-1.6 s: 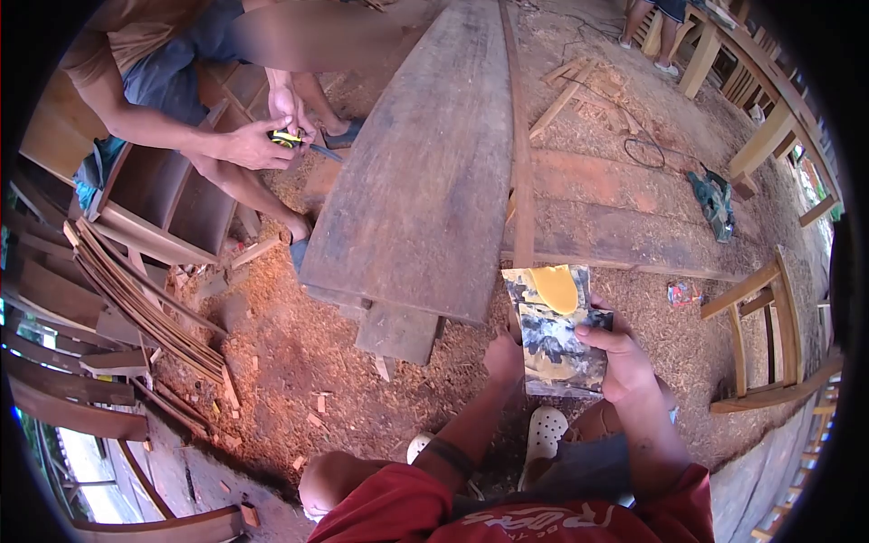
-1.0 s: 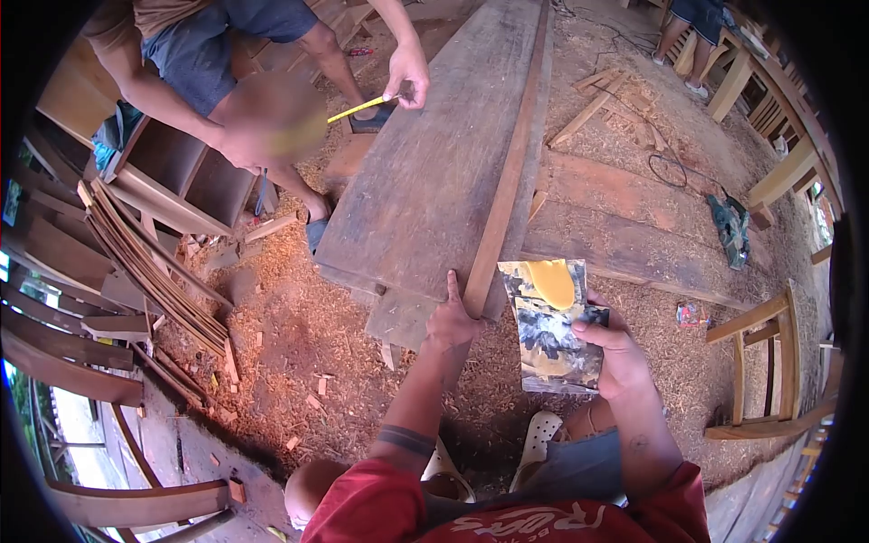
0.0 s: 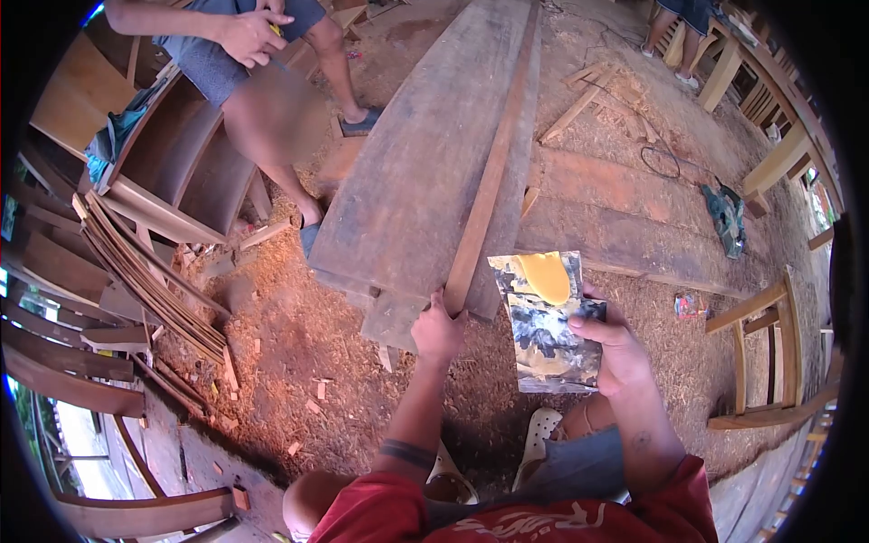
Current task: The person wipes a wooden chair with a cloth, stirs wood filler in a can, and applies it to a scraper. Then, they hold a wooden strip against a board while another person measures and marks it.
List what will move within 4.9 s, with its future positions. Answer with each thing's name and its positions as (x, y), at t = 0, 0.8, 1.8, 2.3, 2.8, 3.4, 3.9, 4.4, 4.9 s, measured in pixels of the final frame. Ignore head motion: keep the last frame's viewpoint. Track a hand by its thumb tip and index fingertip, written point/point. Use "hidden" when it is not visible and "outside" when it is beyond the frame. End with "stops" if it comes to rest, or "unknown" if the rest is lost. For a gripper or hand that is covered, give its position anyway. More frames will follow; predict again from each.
long thin wooden strip: (496, 163) (465, 173) (466, 170) (466, 167) (468, 167) (469, 164) (481, 149) (486, 145) (485, 143)
metal scraper with yellow filler: (549, 322) (551, 311) (540, 306) (534, 304) stops
left hand: (466, 315)/(437, 288) (445, 311)/(424, 289) stops
right hand: (574, 327)/(570, 287) (566, 316)/(570, 279) (555, 311)/(560, 274) (550, 306)/(550, 270) unknown

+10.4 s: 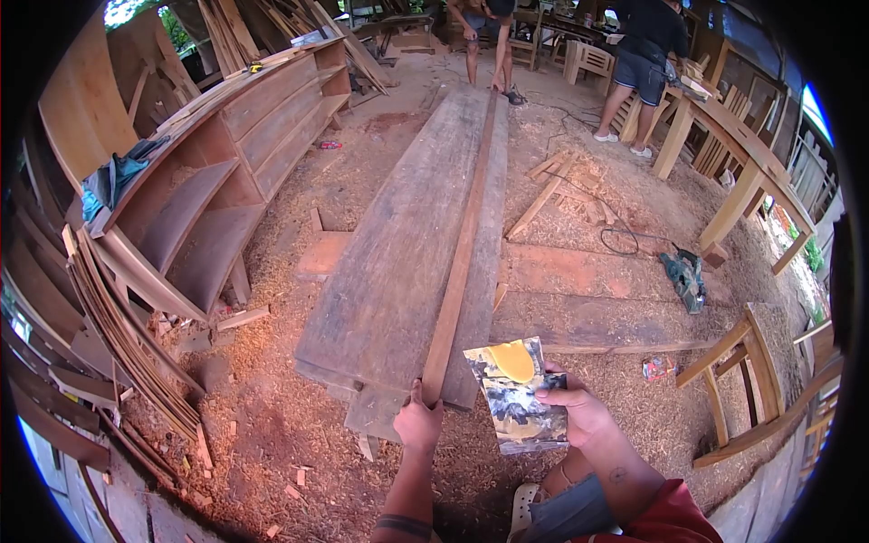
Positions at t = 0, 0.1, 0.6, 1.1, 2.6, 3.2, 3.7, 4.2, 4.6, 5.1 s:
long thin wooden strip: (464, 244) (464, 245) (464, 246) (464, 247) (462, 246) (462, 247) (462, 250) (463, 251) (462, 251) (458, 261)

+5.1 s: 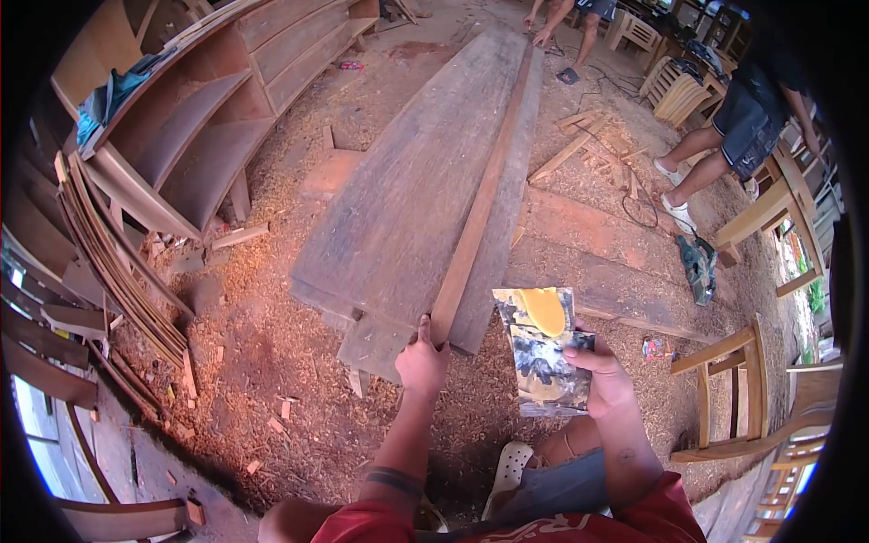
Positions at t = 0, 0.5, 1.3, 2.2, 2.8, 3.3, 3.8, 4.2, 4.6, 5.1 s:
long thin wooden strip: (487, 193) (480, 199) (472, 203) (472, 202) (495, 167) stops
metal scraper with yellow filler: (545, 350) (544, 348) (547, 345) (541, 344) (530, 343) (527, 342) (525, 341) (527, 340) (530, 340) (497, 338)
right hand: (566, 357)/(559, 320) (565, 352)/(559, 316) (563, 349)/(565, 317) (560, 347)/(556, 313) (550, 351)/(543, 315) (547, 349)/(538, 314) (547, 348)/(537, 315) (547, 349)/(537, 314) (550, 350)/(539, 314) (519, 343)/(508, 302)

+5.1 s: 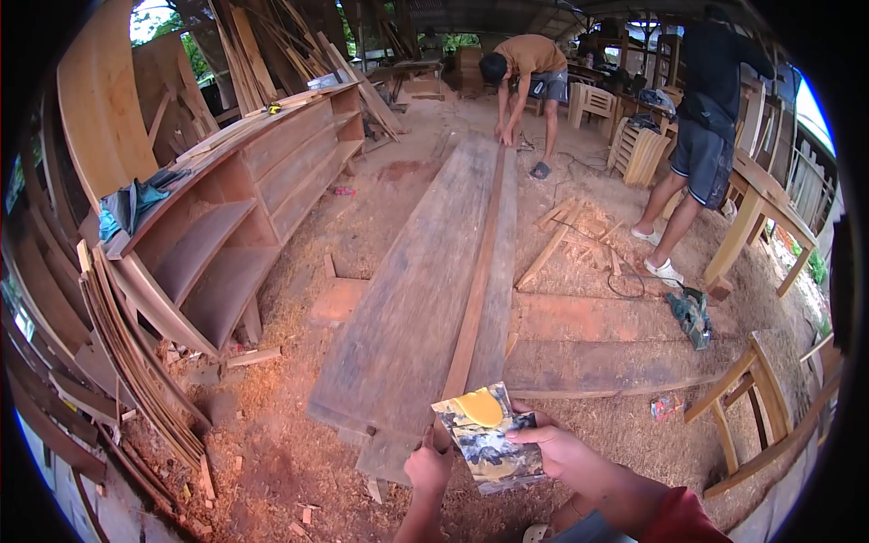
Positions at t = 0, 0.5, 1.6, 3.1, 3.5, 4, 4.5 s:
metal scraper with yellow filler: (490, 436) (391, 432) (372, 440) (502, 435) stops
right hand: (507, 437)/(497, 406) (401, 432)/(393, 401) (381, 439)/(375, 428) (520, 436)/(505, 405) stops

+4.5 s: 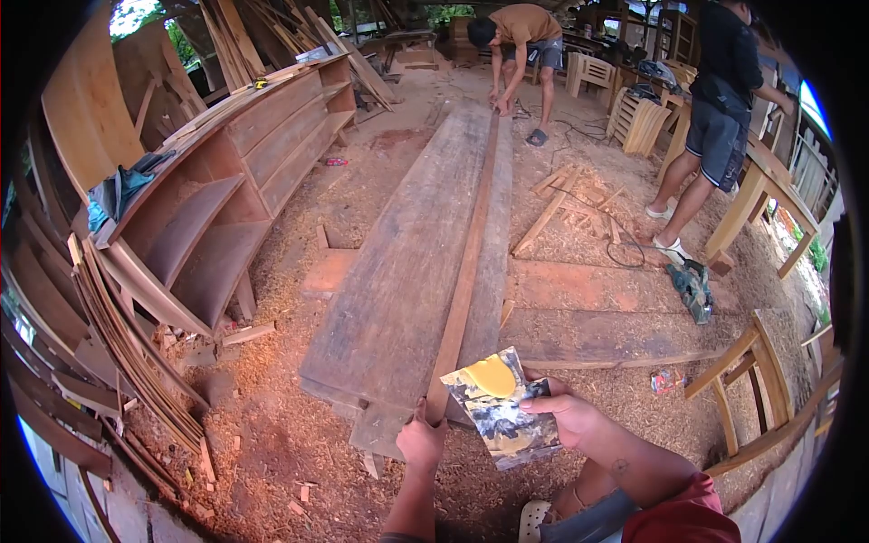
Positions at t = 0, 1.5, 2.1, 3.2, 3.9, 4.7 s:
long thin wooden strip: (470, 265) (469, 264) (469, 263) (471, 259) (453, 289) (451, 293)
metal scraper with yellow filler: (502, 407) (503, 405) (504, 402) (504, 397) (512, 396) (517, 391)
right hand: (521, 409)/(506, 375) (522, 406)/(507, 370) (524, 403)/(508, 368) (525, 399)/(508, 367) (527, 396)/(518, 365) (530, 391)/(522, 360)

